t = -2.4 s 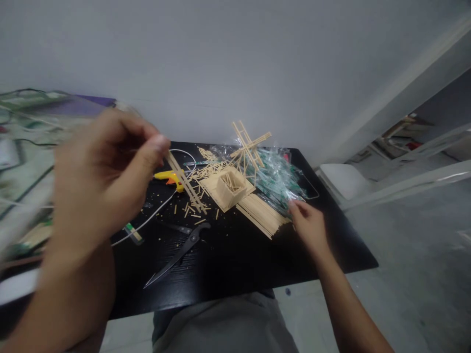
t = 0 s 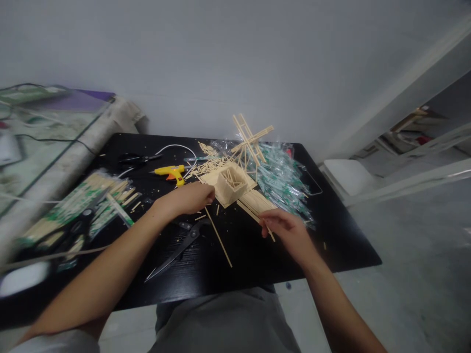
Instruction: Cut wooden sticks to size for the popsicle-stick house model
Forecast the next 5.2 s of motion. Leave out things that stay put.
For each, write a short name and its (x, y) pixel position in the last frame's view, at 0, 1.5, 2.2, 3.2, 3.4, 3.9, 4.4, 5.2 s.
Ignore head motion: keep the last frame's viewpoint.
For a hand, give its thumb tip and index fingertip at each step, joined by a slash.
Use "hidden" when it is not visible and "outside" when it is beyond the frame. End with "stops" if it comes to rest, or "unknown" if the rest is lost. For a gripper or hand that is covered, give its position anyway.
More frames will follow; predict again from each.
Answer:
black cutting pliers: (183, 244) (185, 226) (225, 141) (229, 152) (229, 152) (227, 154) stops
long wooden stick: (257, 219) (256, 143) (255, 141) (257, 148) (256, 149) (252, 149) (251, 150) (247, 148)
left hand: (209, 200)/(211, 203) (165, 236)/(171, 227) (202, 162)/(196, 152) (205, 171)/(199, 167) (205, 172)/(199, 168) (203, 172)/(197, 171) (199, 173)/(193, 172) (197, 174)/(196, 170)
right hand: (263, 219)/(257, 217) (256, 150)/(249, 131) (252, 141)/(252, 136) (250, 147)/(251, 147) (249, 146)/(249, 148) (245, 144)/(247, 153) (245, 146)/(245, 156) (248, 147)/(246, 161)

